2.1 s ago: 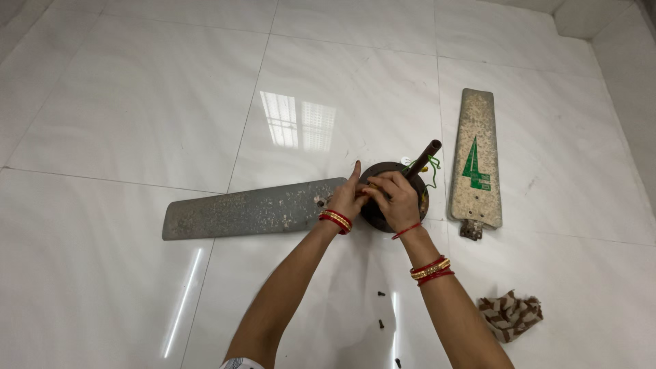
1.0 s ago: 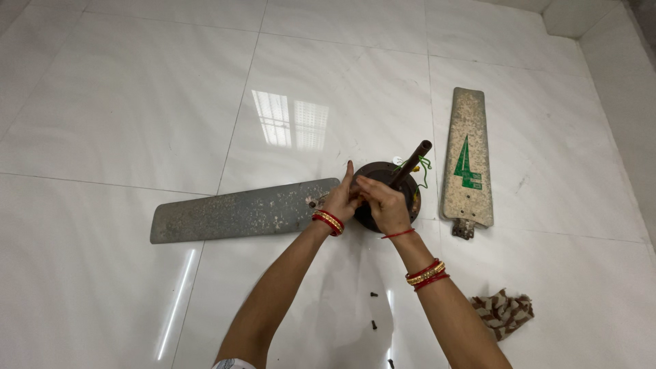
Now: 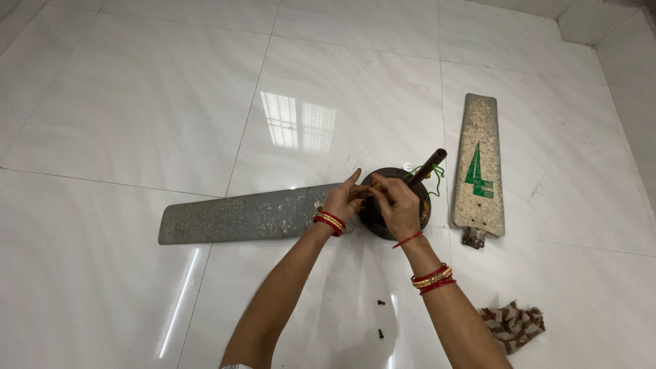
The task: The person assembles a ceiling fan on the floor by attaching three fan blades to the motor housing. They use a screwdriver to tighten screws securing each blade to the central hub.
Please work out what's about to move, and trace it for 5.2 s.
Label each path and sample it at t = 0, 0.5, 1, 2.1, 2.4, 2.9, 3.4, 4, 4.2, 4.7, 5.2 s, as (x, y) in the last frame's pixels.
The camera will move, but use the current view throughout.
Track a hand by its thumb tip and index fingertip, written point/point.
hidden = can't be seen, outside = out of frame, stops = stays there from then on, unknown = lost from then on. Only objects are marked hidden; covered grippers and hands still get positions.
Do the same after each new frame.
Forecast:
yellow-handled screwdriver: (369, 191) (364, 185) (363, 186) (365, 181) (360, 185) stops
left hand: (357, 201)/(359, 168) (352, 197)/(356, 180) stops
right hand: (374, 187)/(374, 173) (367, 179)/(365, 164) (371, 181)/(364, 168) (361, 182)/(359, 164) (362, 176)/(357, 162) (355, 174)/(349, 159) (362, 175)/(361, 161) (367, 172)/(358, 160) (364, 174)/(356, 160) (361, 170)/(362, 163) (361, 177)/(356, 156)

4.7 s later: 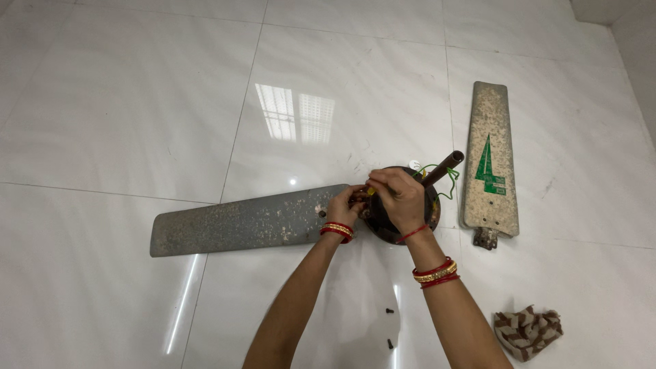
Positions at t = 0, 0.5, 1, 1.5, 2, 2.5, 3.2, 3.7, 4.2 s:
yellow-handled screwdriver: (370, 192) (368, 192) (373, 196) (394, 256) (395, 265) stops
speckled fan blade with green logo: (490, 162) (490, 162) (490, 162) (490, 162) (490, 162) (494, 162) (533, 149) (587, 280) (541, 313)
left hand: (364, 204)/(365, 188) (362, 203)/(364, 186) (357, 208)/(364, 188) (375, 255)/(385, 245) (426, 273)/(437, 264) (474, 224)/(464, 206) (485, 231)/(487, 217) (490, 255)/(499, 248) (433, 254)/(429, 248)
right hand: (372, 180)/(373, 173) (372, 188)/(367, 166) (379, 192)/(383, 179) (412, 267)/(413, 257) (448, 272)/(450, 262) (511, 226)/(521, 213) (516, 231)/(517, 221) (511, 254)/(506, 245) (467, 270)/(464, 260)

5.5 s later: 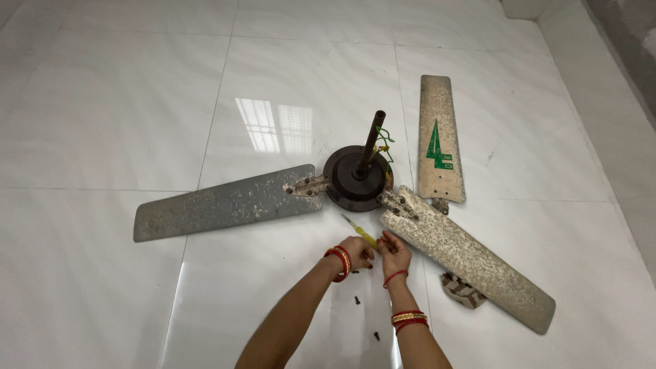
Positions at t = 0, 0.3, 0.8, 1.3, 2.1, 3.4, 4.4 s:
speckled fan blade with green logo: (469, 259) (469, 259) (469, 259) (469, 259) (469, 259) (446, 266) (445, 263)
small dark screw: (356, 272) (357, 274) (359, 245) (361, 218) hidden hidden hidden
left hand: (369, 268)/(370, 259) (352, 281)/(360, 273) (351, 227)/(355, 221) (355, 225)/(359, 218) (362, 211)/(365, 207) (380, 212)/(378, 223) (381, 211)/(380, 221)
right hand: (380, 242)/(383, 231) (374, 234)/(376, 225) (361, 223)/(367, 216) (366, 230)/(364, 222) (372, 231)/(373, 223) (389, 192)/(386, 186) (387, 189)/(383, 184)

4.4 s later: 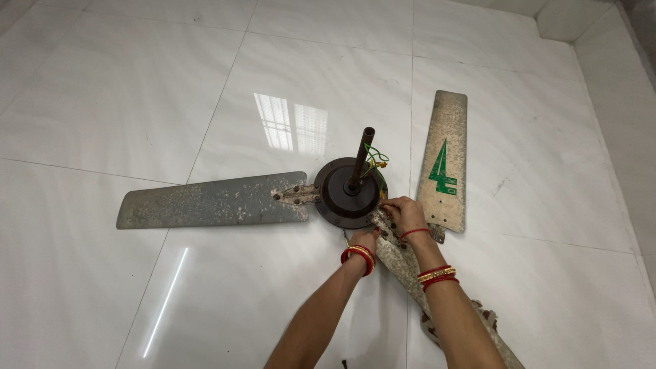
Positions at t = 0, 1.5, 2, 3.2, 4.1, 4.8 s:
speckled fan blade with green logo: (436, 295) (436, 296) (435, 297) (424, 300) (419, 299) (416, 297)
right hand: (387, 208)/(383, 201) (381, 203)/(381, 202) (389, 206)/(389, 206) (384, 212)/(384, 210) (374, 211)/(379, 207) (371, 211)/(381, 211)

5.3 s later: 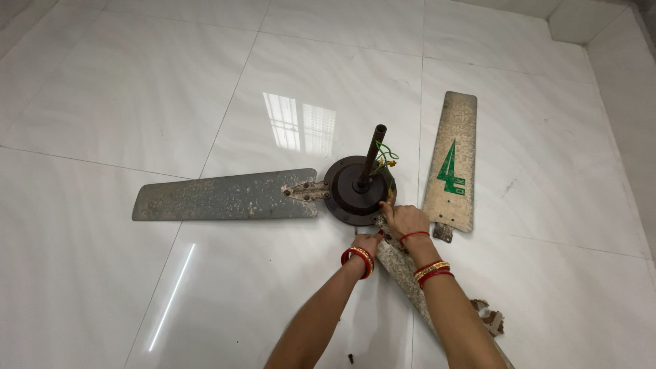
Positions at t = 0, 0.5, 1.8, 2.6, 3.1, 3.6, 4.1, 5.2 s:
yellow-handled screwdriver: (358, 243) (357, 250) (353, 242) (356, 250) (357, 255) (354, 245) (362, 247) (366, 216)
speckled fan blade with green logo: (422, 297) (426, 300) (426, 298) (425, 299) (426, 304) (423, 301) (438, 293) (449, 318)
left hand: (381, 234)/(379, 247) (359, 218)/(363, 229) (375, 234)/(374, 232) (365, 226)/(364, 222) (363, 228)/(364, 222) (360, 260)/(350, 246) (364, 249)/(366, 244) (362, 205)/(367, 207)
right hand: (384, 204)/(395, 224) (385, 221)/(384, 217) (381, 221)/(379, 213) (383, 219)/(379, 217) (377, 220)/(379, 214) (379, 217)/(380, 217) (376, 218)/(378, 215) (382, 216)/(383, 213)

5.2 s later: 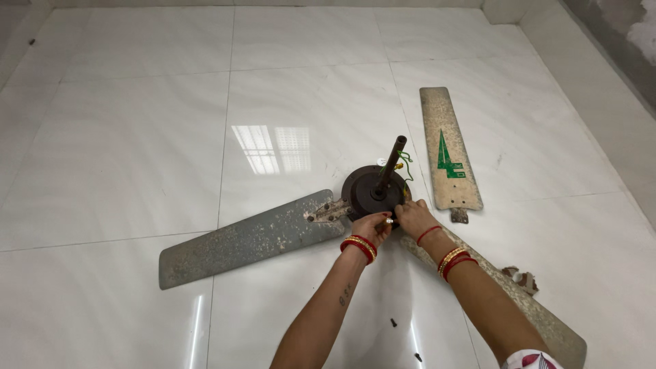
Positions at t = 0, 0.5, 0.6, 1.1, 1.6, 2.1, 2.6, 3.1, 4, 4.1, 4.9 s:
yellow-handled screwdriver: (390, 221) (385, 217) (386, 217) (386, 213) (403, 216) stops
speckled fan blade with green logo: (492, 292) (471, 292) (467, 288) (477, 287) stops
left hand: (383, 212)/(388, 213) (379, 211)/(386, 213) (380, 212)/(386, 213) (379, 206)/(385, 209) (393, 220)/(394, 209) stops
right hand: (400, 217)/(400, 213) (399, 226)/(405, 221) (396, 225)/(406, 220) (409, 214)/(406, 199) (414, 210)/(406, 201) (418, 212)/(407, 202) (414, 214)/(405, 205) (415, 219)/(401, 213) (408, 218)/(404, 209) (410, 218)/(400, 206) (407, 212)/(401, 202)

